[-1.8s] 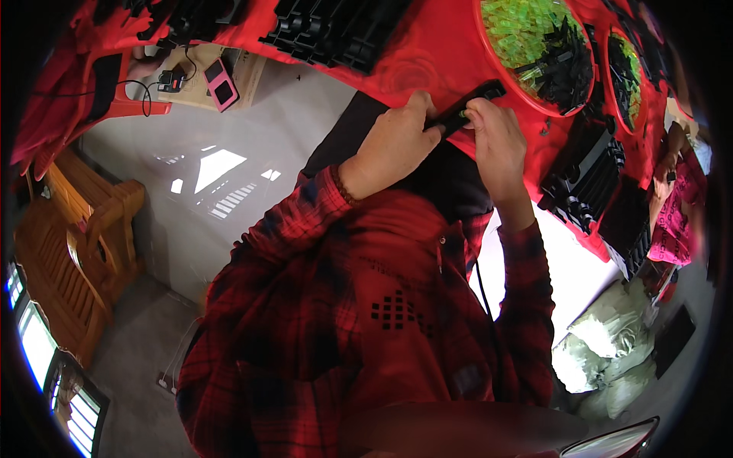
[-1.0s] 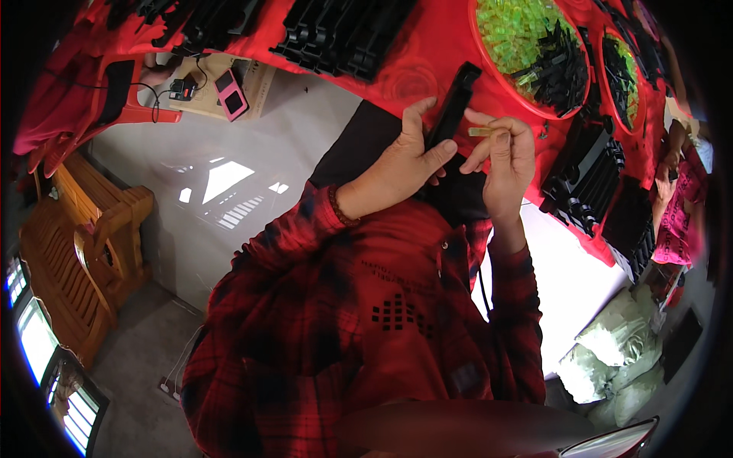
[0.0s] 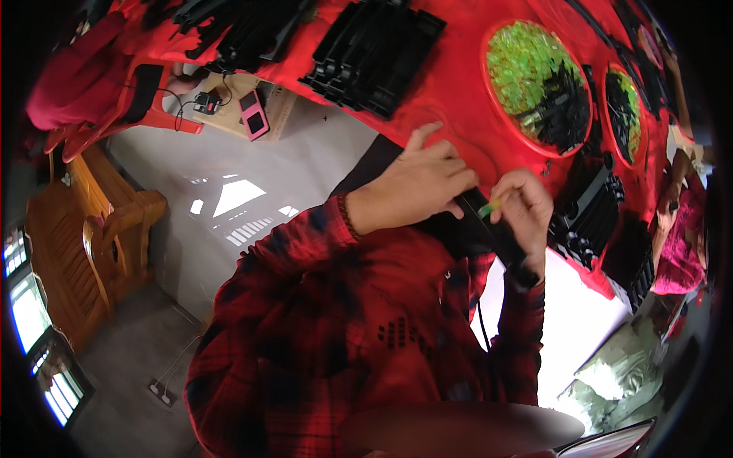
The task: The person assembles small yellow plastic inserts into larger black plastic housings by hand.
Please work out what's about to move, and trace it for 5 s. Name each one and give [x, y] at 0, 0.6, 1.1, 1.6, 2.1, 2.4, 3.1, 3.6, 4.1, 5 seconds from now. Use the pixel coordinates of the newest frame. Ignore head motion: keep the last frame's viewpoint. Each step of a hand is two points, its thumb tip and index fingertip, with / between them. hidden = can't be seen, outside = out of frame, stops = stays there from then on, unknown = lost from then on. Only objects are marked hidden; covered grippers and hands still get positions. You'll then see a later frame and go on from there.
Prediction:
long black plastic housing: [493, 229] [461, 157] [459, 157] [460, 157] [466, 157] [462, 160] [485, 173] [491, 178] [480, 164] [479, 156]
small yellow plastic insert: [488, 210] [497, 165] [491, 161] [491, 160] hidden hidden hidden hidden hidden hidden
left hand: [454, 215]/[472, 185] [442, 168]/[447, 144] [442, 167]/[446, 146] [441, 169]/[447, 146] [437, 171]/[438, 149] [433, 177]/[431, 151] [449, 192]/[447, 160] [450, 176]/[457, 199] [456, 188]/[459, 181] [460, 185]/[457, 171]
right hand: [501, 192]/[497, 190] [500, 168]/[506, 164] [494, 162]/[499, 159] [494, 161]/[496, 159] [537, 120]/[539, 114] [527, 90]/[533, 83] [539, 149]/[543, 145] [551, 153]/[562, 140] [464, 183]/[500, 153] [468, 176]/[494, 151]

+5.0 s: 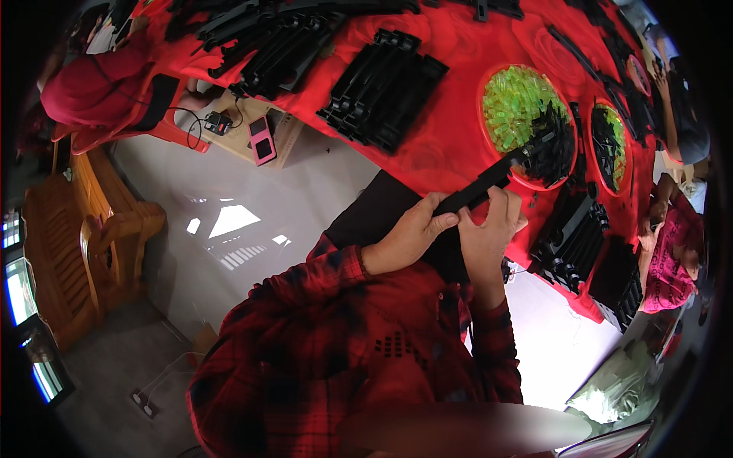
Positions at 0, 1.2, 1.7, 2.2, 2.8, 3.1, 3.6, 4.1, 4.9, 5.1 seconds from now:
long black plastic housing: [473, 190] [448, 116] [408, 95] [412, 96] [413, 97] [416, 103] stops
long black plastic housing: hidden hidden hidden hidden hidden hidden outside outside [551, 2] [562, 19]
left hand: [455, 216]/[453, 204] [416, 170]/[412, 158] [344, 99]/[335, 79] [356, 96]/[344, 73] [350, 94]/[340, 69] [334, 85]/[323, 72] [478, 35]/[472, 11] outside [544, 15]/outside [550, 38]/[560, 11]
right hand: [462, 208]/[487, 186] [451, 134]/[472, 107] [417, 102]/[425, 87] [398, 102]/[414, 73] [395, 100]/[407, 74] [415, 116]/[423, 89] [449, 176]/[447, 163] stops

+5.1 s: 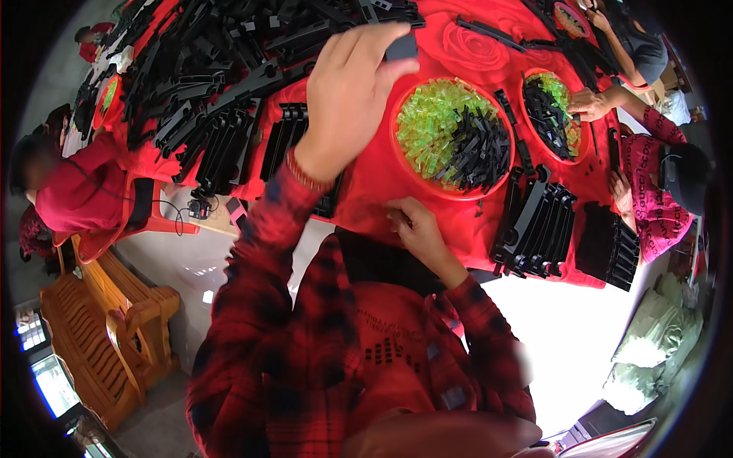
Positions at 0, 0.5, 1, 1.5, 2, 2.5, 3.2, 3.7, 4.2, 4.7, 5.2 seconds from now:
long black plastic housing: [400, 48] [390, 177] [406, 202] [402, 202] [391, 232] [371, 222] [377, 210] [384, 211] stops
small yellow plastic insert: hidden hidden hidden hidden hidden hidden hidden [401, 181] [390, 205] hidden hidden
left hand: [411, 65]/[404, 33] [344, 146]/[353, 127] [343, 174]/[364, 147] [348, 158]/[383, 146] [368, 195]/[412, 216] [365, 215]/[396, 208] [367, 197]/[399, 196] [375, 199]/[400, 200] [378, 201]/[399, 201] stops
right hand: [392, 214]/[386, 205] [447, 227]/[460, 202] [460, 235]/[472, 219] [439, 245]/[450, 231] [448, 244]/[448, 223] [444, 181]/[440, 155] [415, 114]/[419, 106] [412, 173]/[411, 164] [396, 199]/[397, 194] [395, 206]/[395, 196] [403, 225]/[395, 205]

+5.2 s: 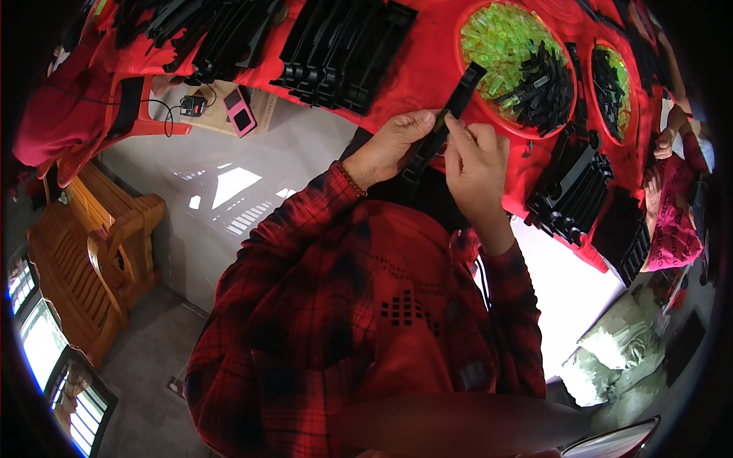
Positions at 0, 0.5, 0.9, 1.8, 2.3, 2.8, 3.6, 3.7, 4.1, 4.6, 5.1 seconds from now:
long black plastic housing: [443, 124] [443, 123] [443, 123] [446, 119] [445, 120] [449, 124] [441, 139] [439, 142] [443, 147] [442, 153] [444, 144]
small yellow plastic insert: hidden hidden hidden [444, 118] [443, 119] [448, 124] [439, 137] [438, 141] [443, 149] [441, 152] [443, 144]
left hand: [429, 111]/[452, 116] [433, 114]/[453, 115] [434, 117]/[449, 112] [427, 104]/[457, 109] [427, 105]/[457, 109] [428, 113]/[460, 114] [425, 127]/[452, 133] [424, 127]/[452, 135] [430, 130]/[459, 144] [429, 134]/[455, 152] [431, 126]/[458, 142]
right hand: [450, 143]/[448, 117] [445, 150]/[443, 122] [439, 154]/[437, 140] [454, 166]/[450, 144] [448, 167]/[444, 144] [446, 178]/[442, 156] [461, 158]/[464, 138] [480, 148]/[482, 129] [546, 88]/[554, 79] [538, 64]/[546, 67] [552, 84]/[543, 82]

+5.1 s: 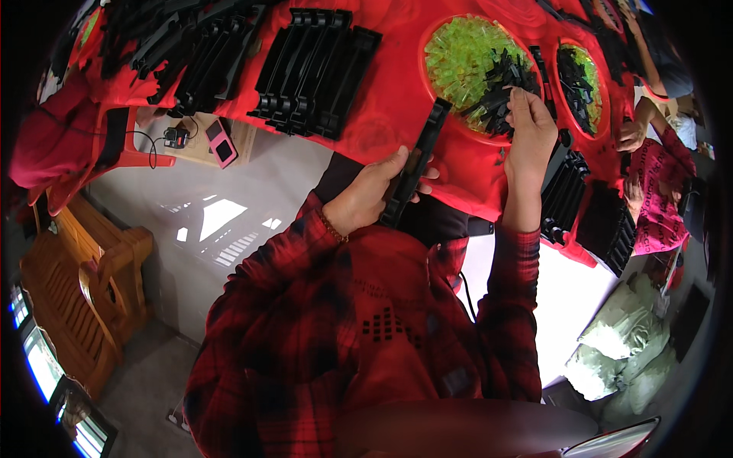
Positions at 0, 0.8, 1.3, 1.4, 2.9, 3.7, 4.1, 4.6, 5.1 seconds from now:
long black plastic housing: [416, 163] [418, 174] [405, 189] [406, 190] [409, 191] [407, 194] [412, 190] stops
small black plastic clip: [508, 88] [433, 156] [406, 198] hidden [407, 191] stops
left hand: [401, 146]/[429, 159] [401, 159]/[429, 171] [391, 176]/[411, 187] [391, 176]/[410, 187] [397, 177]/[413, 188] [400, 213]/[408, 198] [405, 206]/[406, 201] [400, 212]/[406, 201] [407, 206]/[408, 204]
right hand: [515, 91]/[507, 90] [443, 155]/[445, 157] [416, 207]/[414, 197] [411, 213]/[410, 202] [416, 182]/[416, 178] [414, 184]/[418, 182] [415, 184]/[421, 183] stops

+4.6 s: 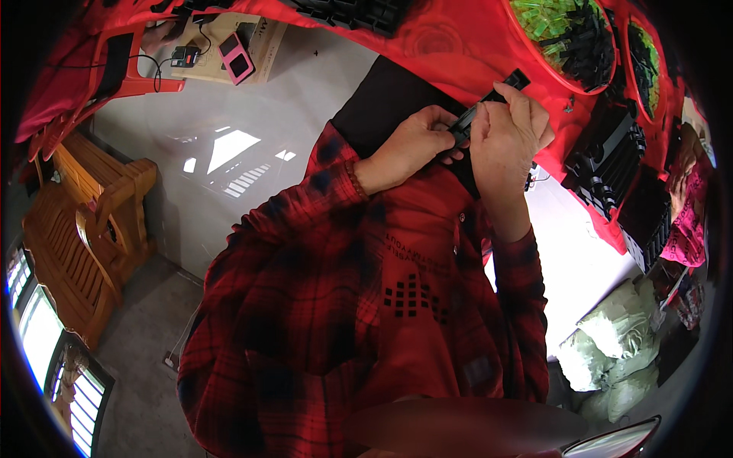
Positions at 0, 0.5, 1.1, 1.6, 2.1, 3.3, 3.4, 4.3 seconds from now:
long black plastic housing: [471, 119] [473, 119] [478, 117] [479, 116] [481, 116] [486, 113] [487, 115] [494, 127]
left hand: [453, 139]/[459, 128] [464, 133]/[462, 132] [464, 128]/[458, 131] [462, 130]/[460, 130] [473, 123]/[466, 129] [478, 117]/[474, 125] [479, 119]/[475, 128] [490, 128]/[478, 136]
right hand: [481, 111]/[488, 110] [483, 112]/[489, 111] [504, 115]/[502, 102] [496, 129]/[490, 111] [490, 123]/[487, 114] [501, 110]/[542, 91] [502, 111]/[545, 93] [500, 128]/[551, 116]

